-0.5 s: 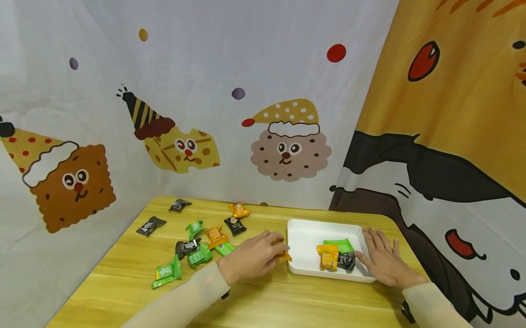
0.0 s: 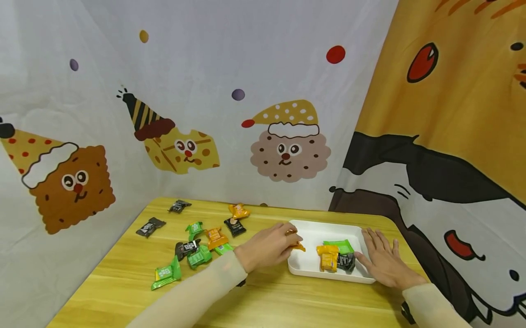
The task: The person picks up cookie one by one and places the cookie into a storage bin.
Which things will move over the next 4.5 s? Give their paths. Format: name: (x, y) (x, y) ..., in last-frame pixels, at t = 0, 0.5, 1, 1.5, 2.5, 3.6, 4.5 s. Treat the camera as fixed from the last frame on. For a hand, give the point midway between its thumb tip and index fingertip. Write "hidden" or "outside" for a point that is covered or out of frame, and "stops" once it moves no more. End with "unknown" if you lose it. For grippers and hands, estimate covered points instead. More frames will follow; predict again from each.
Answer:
orange cookie packet: (298, 247) (308, 238) (308, 239) (303, 238) (299, 236) stops
left hand: (299, 245) (308, 238) (309, 242) (307, 242) (287, 240) (248, 270) (249, 271)

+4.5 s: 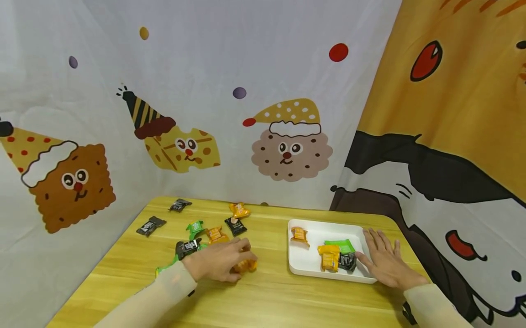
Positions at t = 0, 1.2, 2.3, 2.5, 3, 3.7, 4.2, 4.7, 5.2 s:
orange cookie packet: (247, 265) (259, 254) (291, 241) (299, 238) (315, 231) (324, 227) (323, 234) (316, 236) (316, 236)
left hand: (250, 270) (264, 259) (298, 243) (304, 241) (320, 235) (326, 235) (327, 237) (316, 233) (291, 234)

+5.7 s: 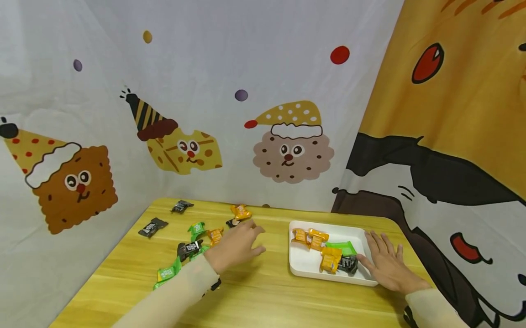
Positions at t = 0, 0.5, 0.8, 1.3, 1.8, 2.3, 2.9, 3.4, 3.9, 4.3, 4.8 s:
green cookie packet: (168, 272) (168, 272) (168, 272) (168, 272) (168, 272) (177, 270) (177, 269) (179, 268) (185, 265) (197, 259) (216, 252)
left hand: (266, 242) (243, 248) (228, 252) (210, 258) (191, 265) (188, 268) (184, 270) (184, 268) (190, 265) (204, 259) (221, 252)

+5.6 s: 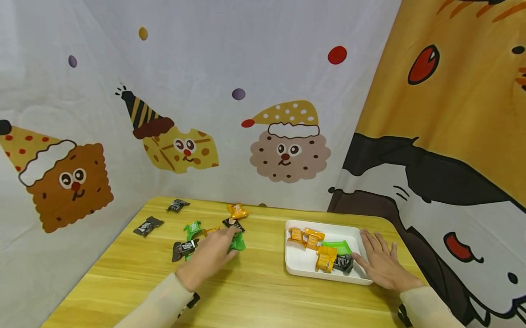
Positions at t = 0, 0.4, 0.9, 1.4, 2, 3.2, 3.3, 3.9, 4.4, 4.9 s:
green cookie packet: (237, 242) (256, 239) (278, 236) (297, 237) (313, 242) (307, 254) stops
left hand: (240, 243) (259, 240) (282, 237) (302, 241) (314, 247) (316, 245) (314, 244) (294, 240) (273, 239) (248, 245)

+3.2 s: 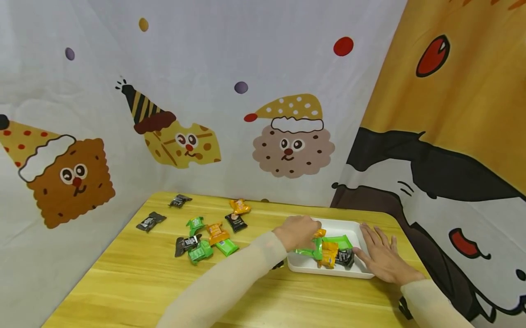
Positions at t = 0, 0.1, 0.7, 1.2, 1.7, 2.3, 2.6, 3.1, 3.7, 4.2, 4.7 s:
light green cookie packet: (227, 247) (227, 247) (227, 247) hidden hidden (231, 253) (231, 252) (231, 251) (236, 251) (243, 250) (250, 247)
left hand: (319, 242) (317, 240) (297, 236) (276, 235) (251, 242) (236, 257) (234, 254) (235, 251) (236, 250) (243, 250) (253, 247)

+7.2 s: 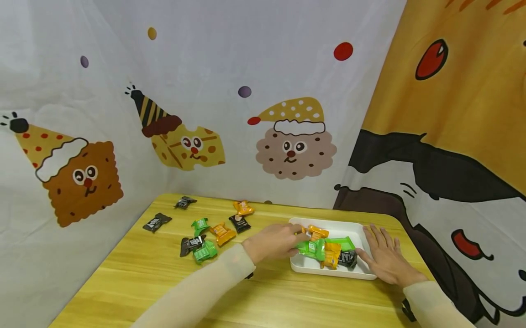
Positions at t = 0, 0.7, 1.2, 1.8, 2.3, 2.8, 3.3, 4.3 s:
light green cookie packet: (302, 246) (313, 253) (318, 259) (311, 263) (306, 261) stops
left hand: (305, 246) (320, 255) (324, 258) (327, 264) (320, 253) (299, 241) (271, 235) (221, 235)

